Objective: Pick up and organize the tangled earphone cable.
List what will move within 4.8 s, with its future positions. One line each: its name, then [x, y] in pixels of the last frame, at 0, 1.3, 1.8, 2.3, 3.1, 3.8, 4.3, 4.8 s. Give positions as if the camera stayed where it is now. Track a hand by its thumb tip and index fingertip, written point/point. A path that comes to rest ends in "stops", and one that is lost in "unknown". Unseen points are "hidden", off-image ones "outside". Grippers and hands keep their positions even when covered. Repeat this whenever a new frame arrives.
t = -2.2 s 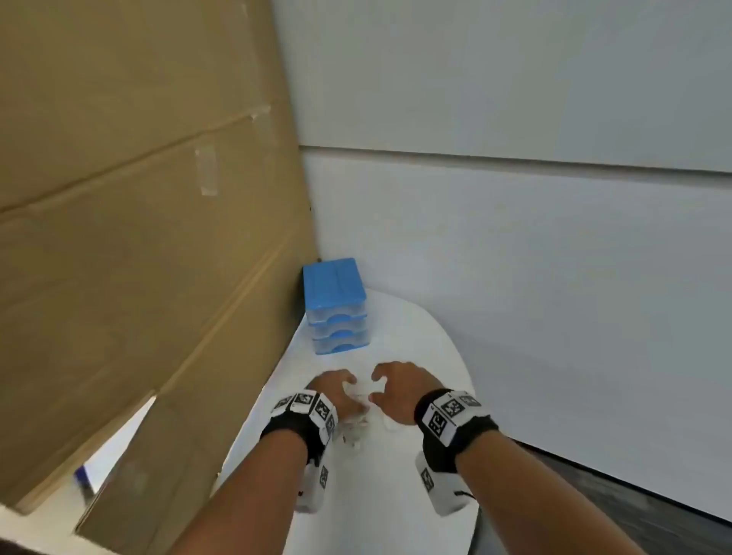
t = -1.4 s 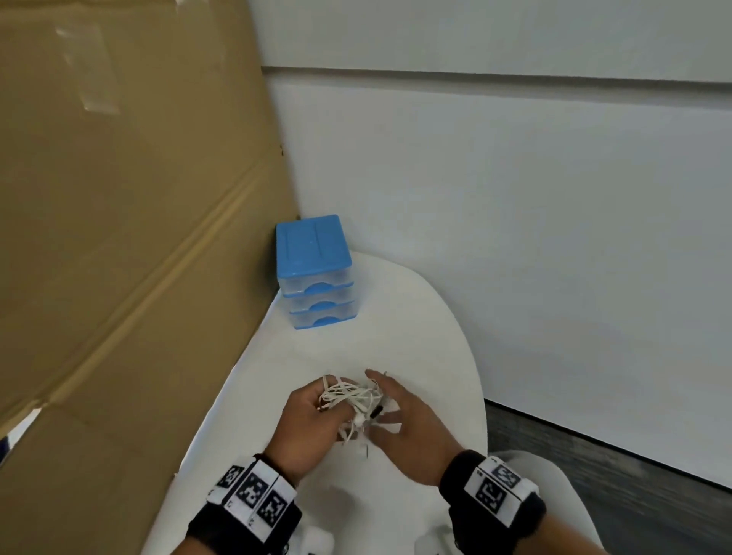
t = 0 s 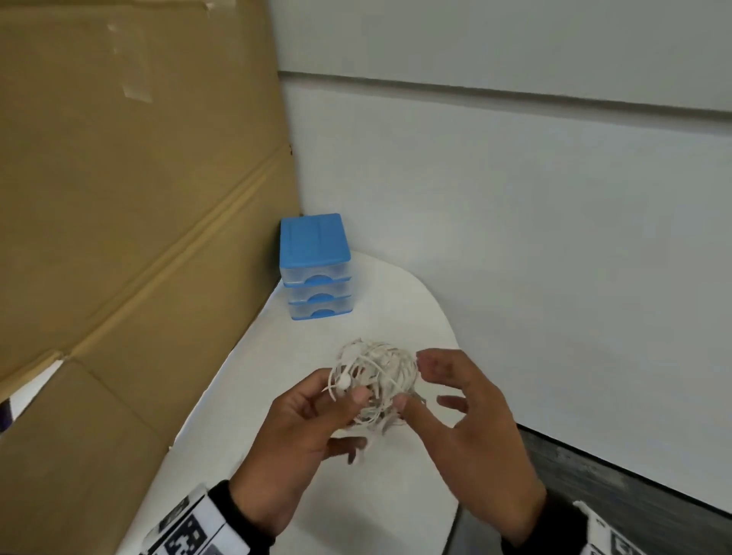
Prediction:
tangled white earphone cable: [374, 382] [386, 398] [374, 422] [387, 430] [364, 405] [371, 401] [367, 396] [371, 411]
left hand: [365, 395]/[373, 387] [367, 406]/[363, 398] [347, 394]/[351, 383] [380, 419]/[397, 419] [369, 422]/[372, 403] [363, 414]/[370, 394] [358, 405]/[367, 393] [357, 405]/[371, 409]
right hand: [396, 399]/[410, 367] [371, 426]/[381, 395] [387, 425]/[370, 405] [412, 402]/[410, 381] [392, 409]/[396, 408] [407, 398]/[410, 403] [401, 420]/[401, 418] [400, 401]/[385, 403]

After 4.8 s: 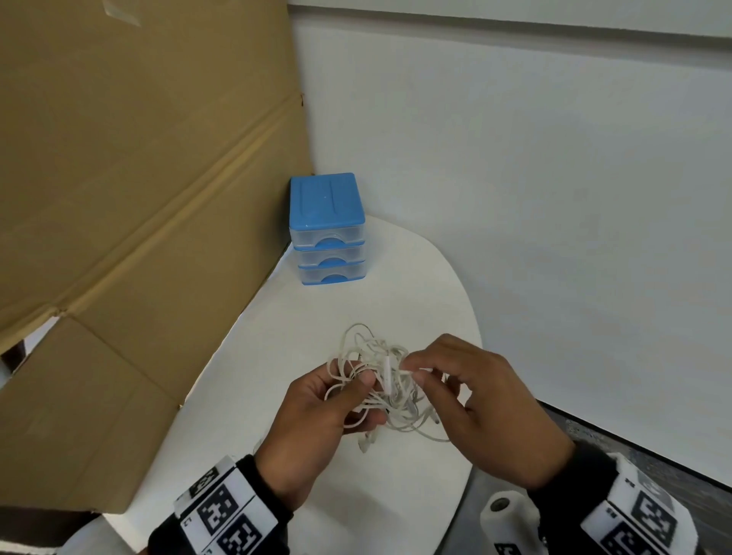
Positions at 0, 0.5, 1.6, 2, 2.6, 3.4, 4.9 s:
tangled white earphone cable: [383, 383] [383, 377] [386, 377] [386, 371] [382, 375] [390, 384] [362, 391]
left hand: [369, 376]/[383, 381] [386, 393]/[385, 378] [391, 398]/[394, 370] [377, 392]/[389, 355] [378, 389]/[397, 353] [359, 382]/[381, 371] [356, 388]/[334, 373]
right hand: [416, 374]/[400, 375] [403, 382]/[416, 378] [406, 371]/[412, 367] [410, 363]/[416, 359] [403, 375]/[411, 373] [400, 400]/[402, 391] [420, 370]/[417, 364]

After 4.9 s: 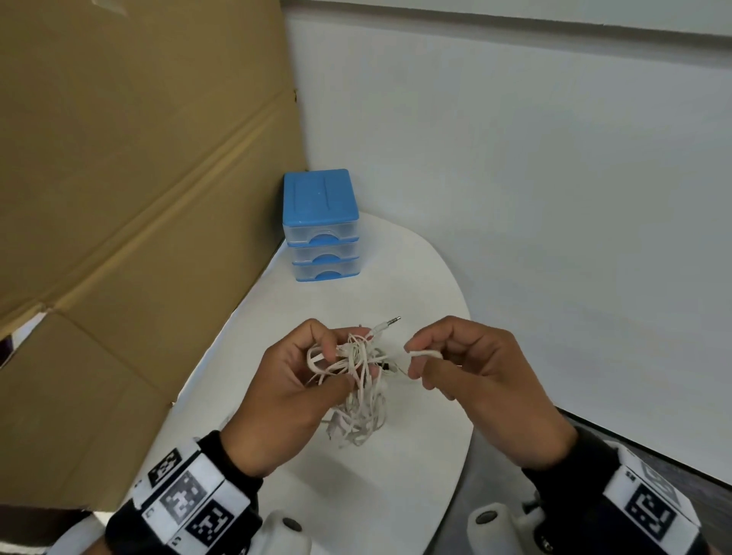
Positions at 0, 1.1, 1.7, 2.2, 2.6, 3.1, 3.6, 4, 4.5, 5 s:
tangled white earphone cable: [357, 387] [364, 393] [361, 397] [355, 398] [360, 395] [342, 401] [352, 388] [365, 387] [351, 368] [353, 386]
left hand: [350, 383]/[329, 369] [372, 382]/[359, 352] [370, 383]/[355, 363] [380, 384]/[366, 351] [373, 378]/[364, 352] [377, 379]/[358, 355] [380, 388]/[366, 351] [376, 392]/[383, 376] [370, 372]/[367, 352] [364, 379]/[360, 366]
right hand: [415, 366]/[411, 359] [389, 373]/[391, 382] [384, 378]/[388, 389] [393, 369]/[387, 374] [399, 359]/[397, 366] [389, 373]/[389, 382] [379, 383]/[370, 392] [404, 356]/[405, 373] [403, 355]/[396, 374] [387, 371]/[376, 381]

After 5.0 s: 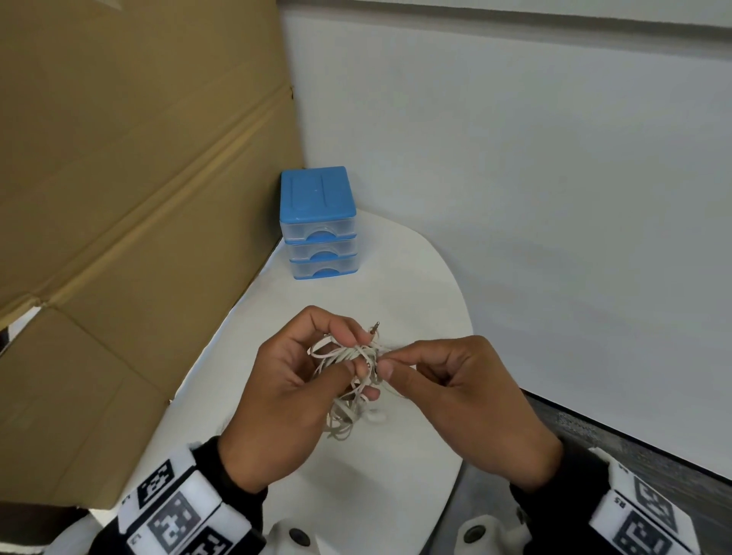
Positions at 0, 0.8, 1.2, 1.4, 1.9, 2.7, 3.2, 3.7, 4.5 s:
tangled white earphone cable: [349, 378] [360, 396] [362, 393] [361, 404] [365, 421] [365, 409] [370, 419] [368, 421] [360, 425]
left hand: [360, 371]/[355, 357] [370, 372]/[371, 372] [368, 378]/[373, 377] [366, 373]/[369, 382] [363, 386]/[374, 375] [378, 376]/[386, 379] [391, 398]/[400, 391] [355, 381]/[376, 387] [377, 410]/[378, 388]
right hand: [383, 362]/[372, 373] [396, 363]/[385, 367] [412, 355]/[405, 366] [403, 372]/[398, 369] [390, 364]/[389, 379] [384, 381]/[402, 398] [387, 382]/[397, 410] [392, 370]/[409, 396] [445, 306]/[438, 327]

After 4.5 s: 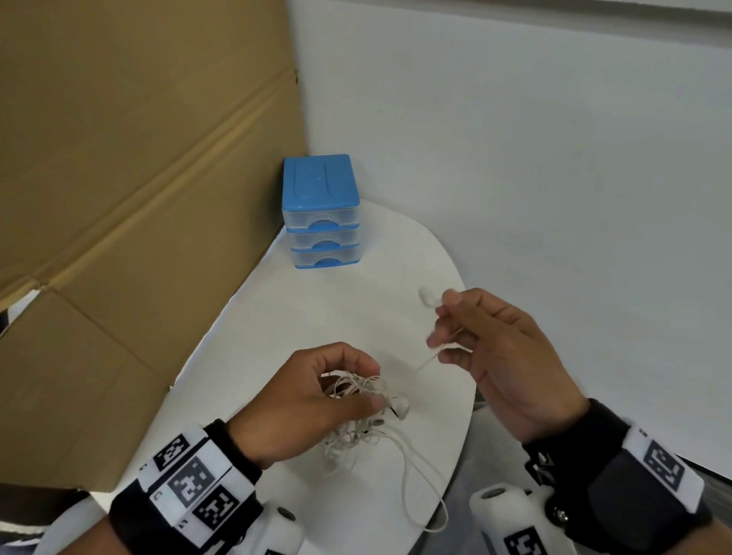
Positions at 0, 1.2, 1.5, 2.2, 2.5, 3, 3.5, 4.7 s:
tangled white earphone cable: [360, 414] [355, 396] [354, 394] [358, 406] [360, 412] [353, 413] [358, 397] [322, 393]
left hand: [378, 400]/[379, 378] [353, 338]/[363, 350] [351, 331]/[364, 346] [351, 346]/[353, 359] [348, 335]/[347, 349] [352, 343]/[352, 353] [359, 350]/[360, 360] [308, 326]/[324, 330]
right hand: [450, 298]/[442, 319] [392, 361]/[388, 360] [379, 380]/[378, 374] [399, 365]/[387, 361] [397, 360]/[392, 355] [369, 394]/[375, 392] [404, 355]/[410, 352] [403, 340]/[420, 342]

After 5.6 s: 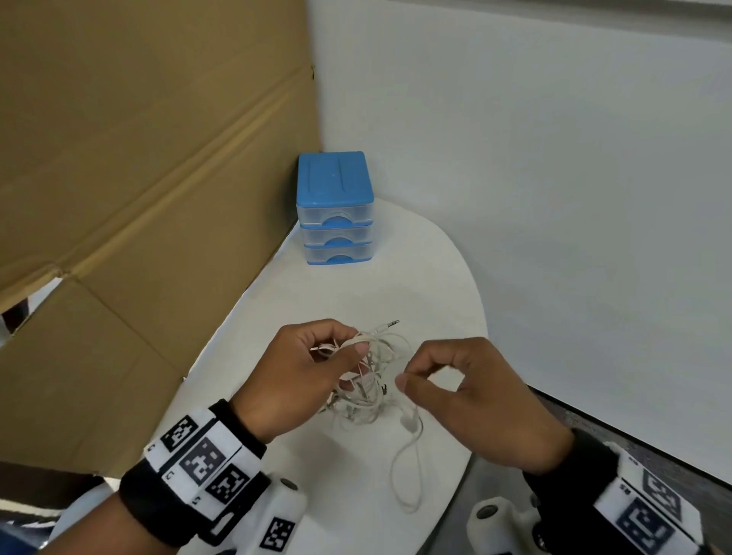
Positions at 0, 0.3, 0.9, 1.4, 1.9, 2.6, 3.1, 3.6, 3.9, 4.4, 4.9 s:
tangled white earphone cable: [364, 382] [362, 383] [369, 392] [372, 377] [377, 381] [377, 384] [386, 384] [389, 397] [373, 388] [376, 426] [363, 406]
left hand: [364, 345]/[369, 351] [360, 343]/[373, 344] [369, 373]/[360, 352] [372, 366]/[367, 335] [371, 347]/[369, 331] [376, 347]/[403, 325] [383, 329]/[398, 324] [396, 361]/[400, 364] [356, 314]/[361, 328] [392, 356]/[388, 371] [367, 340]/[379, 359]
right hand: [397, 377]/[411, 398] [378, 381]/[380, 411] [373, 391]/[386, 419] [411, 354]/[419, 365] [407, 349]/[403, 355] [406, 348]/[413, 349] [421, 345]/[412, 353] [406, 355]/[424, 378] [387, 390]/[392, 382] [442, 330]/[437, 343] [452, 323]/[470, 353]

